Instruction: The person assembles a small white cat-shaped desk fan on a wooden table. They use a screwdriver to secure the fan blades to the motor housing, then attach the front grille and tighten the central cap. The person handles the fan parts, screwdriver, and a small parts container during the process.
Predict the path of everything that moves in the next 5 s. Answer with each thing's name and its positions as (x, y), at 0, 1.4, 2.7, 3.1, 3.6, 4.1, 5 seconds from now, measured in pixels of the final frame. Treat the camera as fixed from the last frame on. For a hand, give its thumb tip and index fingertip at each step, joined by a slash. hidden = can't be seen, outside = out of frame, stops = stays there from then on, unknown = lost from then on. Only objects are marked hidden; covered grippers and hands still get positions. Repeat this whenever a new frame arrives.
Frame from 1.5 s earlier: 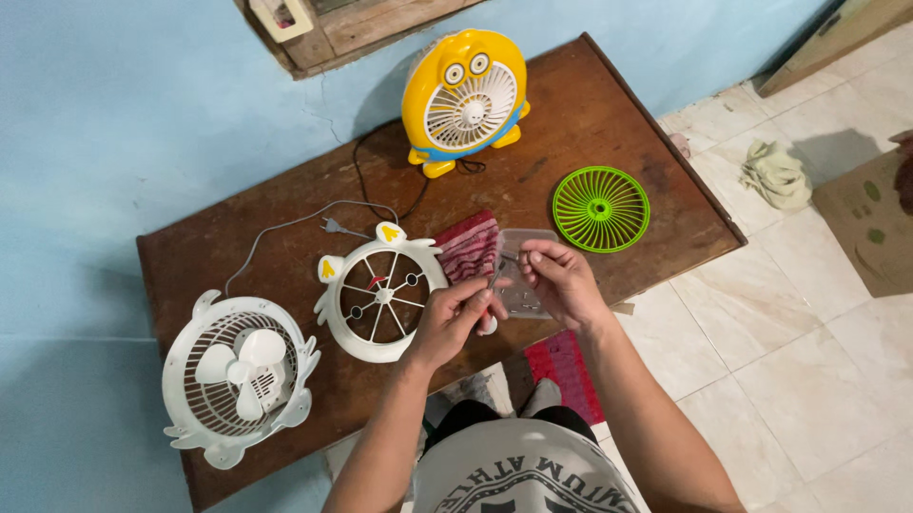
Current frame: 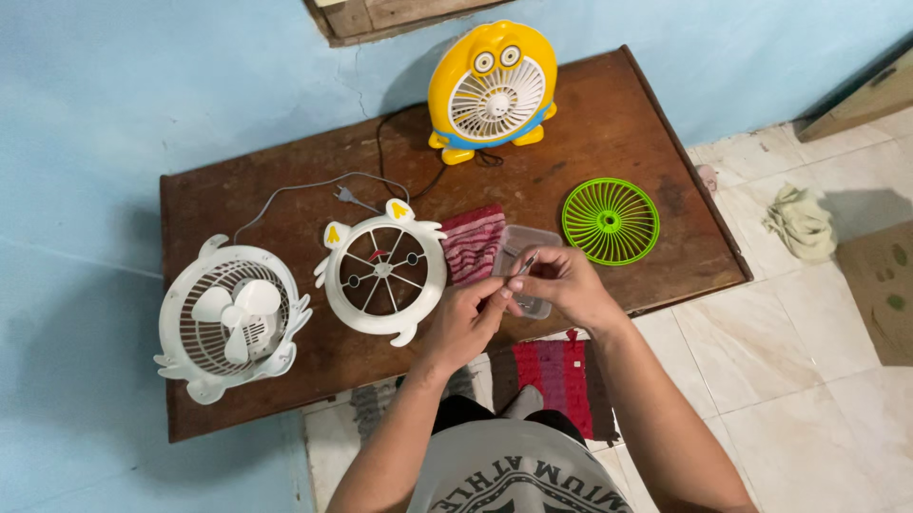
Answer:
red and black screwdriver: (514, 279) (358, 234) (348, 244) (354, 244) (357, 249) (357, 247) (357, 255)
left hand: (508, 291)/(518, 292) (339, 241)/(345, 224) (346, 250)/(342, 236) (349, 255)/(345, 235) (353, 257)/(349, 239) (354, 253)/(348, 238) (345, 258)/(349, 243)
right hand: (516, 285)/(517, 274) (354, 251)/(360, 229) (357, 265)/(359, 243) (361, 265)/(367, 246) stops

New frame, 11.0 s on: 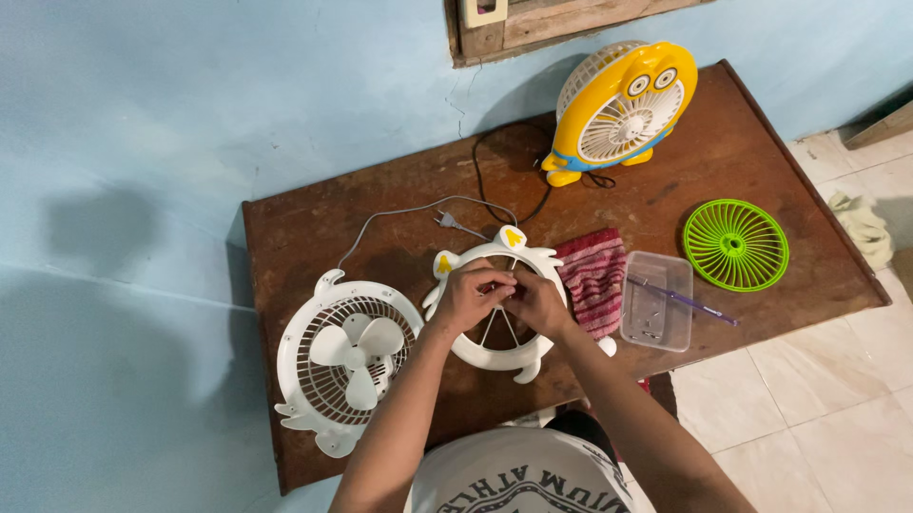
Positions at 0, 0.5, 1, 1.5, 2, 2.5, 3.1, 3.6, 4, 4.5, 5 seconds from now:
red and black screwdriver: hidden (520, 289) (508, 290) (506, 286) (520, 282) (503, 283) (500, 287) (500, 289) stops
left hand: (511, 290)/(511, 280) (518, 289)/(523, 279) (514, 295)/(511, 281) (505, 289)/(509, 276) (522, 285)/(534, 271) (503, 289)/(506, 272) (500, 292)/(503, 275) (500, 293)/(503, 276) (500, 294)/(504, 279) (499, 300)/(498, 288) (500, 299)/(506, 289)

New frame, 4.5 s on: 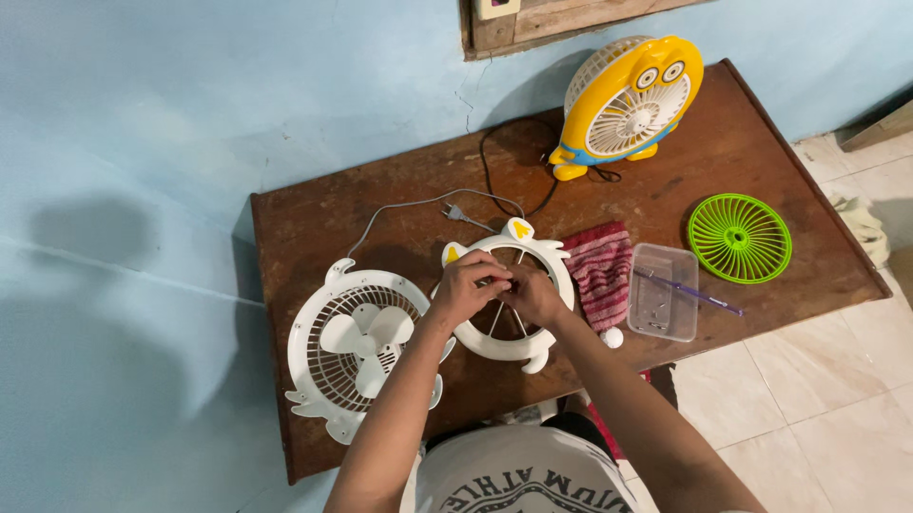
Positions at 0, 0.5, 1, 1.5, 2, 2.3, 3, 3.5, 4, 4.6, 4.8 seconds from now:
red and black screwdriver: (508, 282) (511, 282) (513, 283) hidden hidden hidden (524, 278) (521, 272) (566, 257) (589, 275) (584, 269)
left hand: (507, 286)/(507, 274) (509, 285)/(515, 275) (508, 286)/(517, 278) (509, 277)/(517, 263) (528, 269)/(535, 255) (527, 273)/(533, 258) (525, 278)/(528, 271) (510, 278)/(513, 270) (509, 282)/(512, 270) (521, 312)/(523, 305) (508, 315)/(506, 305)
right hand: (498, 294)/(500, 276) (498, 290)/(506, 275) (499, 292)/(503, 276) (502, 283)/(505, 261) (518, 284)/(522, 262) (517, 284)/(520, 260) (514, 287)/(518, 267) (511, 283)/(520, 265) (542, 269)/(555, 254) (614, 312)/(591, 280) (604, 301)/(592, 278)

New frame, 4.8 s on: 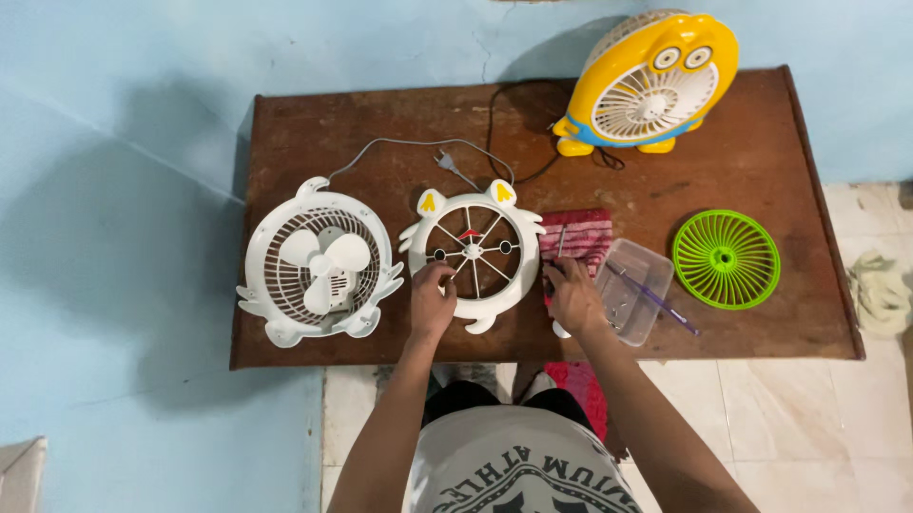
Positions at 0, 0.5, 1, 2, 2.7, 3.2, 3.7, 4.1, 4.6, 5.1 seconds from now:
white front grille with face and yellow feet: (472, 251) (474, 250) (501, 243) (507, 325) (427, 272) (321, 261) (294, 259) (304, 251) stops
left hand: (450, 281)/(451, 271) (436, 273)/(415, 272) (465, 271)/(454, 248) (494, 354)/(488, 318) (387, 351)/(356, 320) (218, 336)/(197, 315) (240, 315)/(205, 289) (249, 300)/(242, 282) (261, 336)/(233, 299) (293, 357)/(269, 317)
right hand: (550, 296)/(544, 269) (518, 267)/(543, 231) (535, 276)/(548, 244) (562, 308)/(571, 262) (481, 317)/(489, 292) (396, 293)/(399, 276) (323, 320)/(337, 277) (329, 332)/(320, 289) (345, 331)/(330, 292) (361, 325)/(340, 288)

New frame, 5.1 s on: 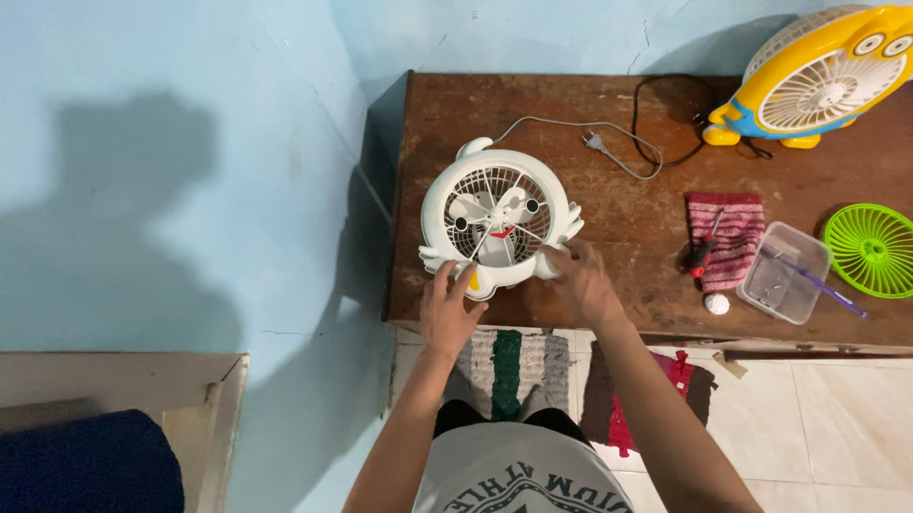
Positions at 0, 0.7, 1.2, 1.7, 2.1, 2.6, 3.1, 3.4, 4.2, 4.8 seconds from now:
white front grille with face and yellow feet: (495, 218) (494, 214) (495, 212) (493, 213) (494, 214) (494, 215) (572, 232) (630, 246) (653, 250) (647, 245)
white fan housing with blades and cord: (494, 225) (494, 225) (494, 225) (491, 219) (492, 220) (492, 221) (566, 237) (620, 251) (638, 258) (631, 254)
left hand: (484, 309)/(473, 267) (480, 296)/(462, 256) (485, 293)/(465, 255) (488, 294)/(466, 257) (484, 295)/(467, 256) (466, 277)/(438, 259) (525, 287)/(487, 255) (566, 288)/(538, 252) (570, 242)/(570, 239) (595, 189)/(591, 197)
right hand: (553, 285)/(544, 246) (546, 284)/(541, 245) (546, 283)/(544, 242) (551, 280)/(541, 242) (538, 279)/(554, 235) (552, 253)/(542, 251) (623, 289)/(614, 283) (674, 313)/(664, 304) (733, 300)/(719, 298) (745, 256)/(727, 259)

